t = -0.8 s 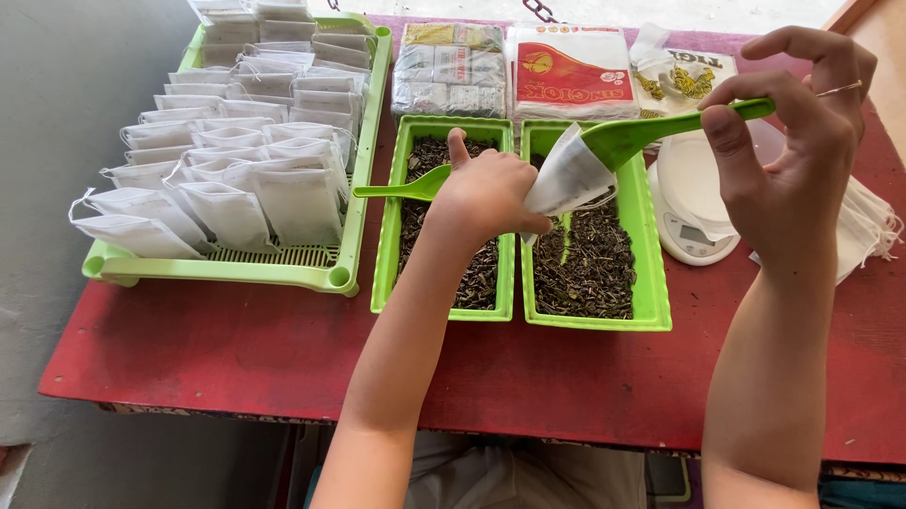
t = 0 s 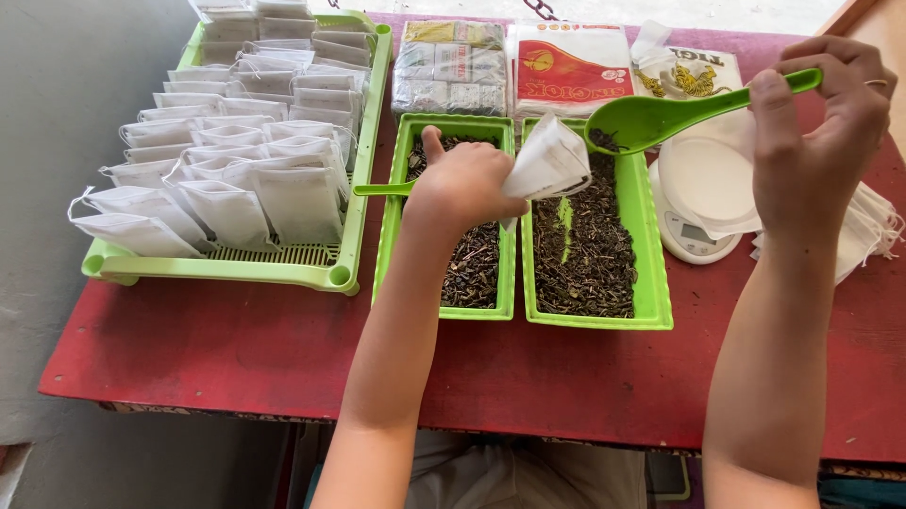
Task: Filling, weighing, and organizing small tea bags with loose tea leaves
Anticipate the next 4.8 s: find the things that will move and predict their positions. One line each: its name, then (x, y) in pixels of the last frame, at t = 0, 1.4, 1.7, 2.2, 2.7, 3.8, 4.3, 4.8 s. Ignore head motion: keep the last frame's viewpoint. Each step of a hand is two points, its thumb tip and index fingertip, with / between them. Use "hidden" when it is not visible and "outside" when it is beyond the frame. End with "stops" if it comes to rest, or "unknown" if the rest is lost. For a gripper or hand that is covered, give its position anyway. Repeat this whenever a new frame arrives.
green plastic spoon: (694, 113) (600, 240) stops
white drawstring tea bag: (545, 163) (582, 151) (595, 151) (609, 131) (613, 127) (637, 88) (615, 91) (622, 106)
left hand: (524, 205)/(497, 197) (568, 212)/(534, 176) (580, 158)/(581, 154) (589, 154)/(565, 123) (604, 207)/(579, 178) (584, 158)/(579, 157) (587, 158)/(562, 160) (599, 183)/(562, 176)
right hand: (770, 74)/(763, 83) (613, 143)/(623, 132) (615, 142)/(621, 130) (659, 110)/(666, 102) (678, 122)/(682, 108) (593, 159)/(602, 151) (600, 165)/(602, 143) (615, 141)/(620, 108)

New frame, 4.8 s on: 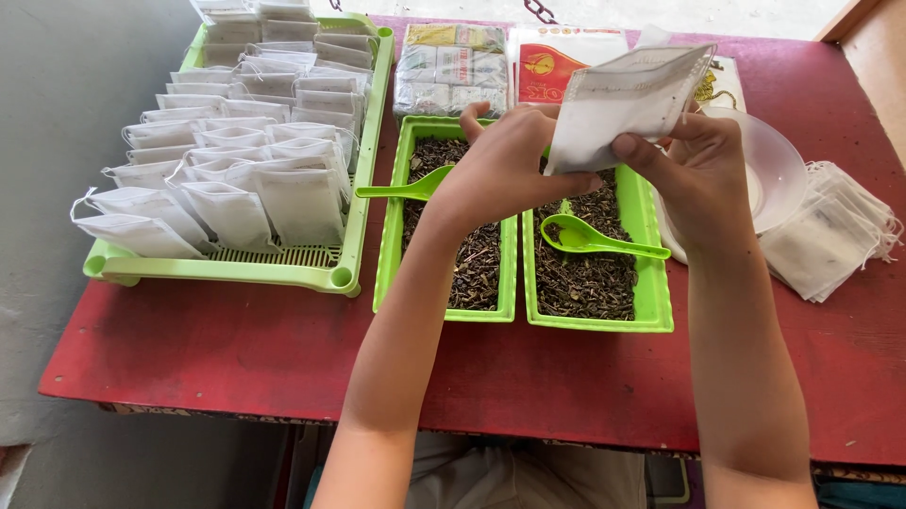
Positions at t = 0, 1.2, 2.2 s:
white drawstring tea bag: (623, 109) (606, 117) (580, 121)
left hand: (600, 185)/(563, 178) (586, 143)/(575, 159) (546, 126)/(537, 129)
right hand: (616, 143)/(621, 111) (621, 138)/(604, 126) (605, 132)/(611, 133)

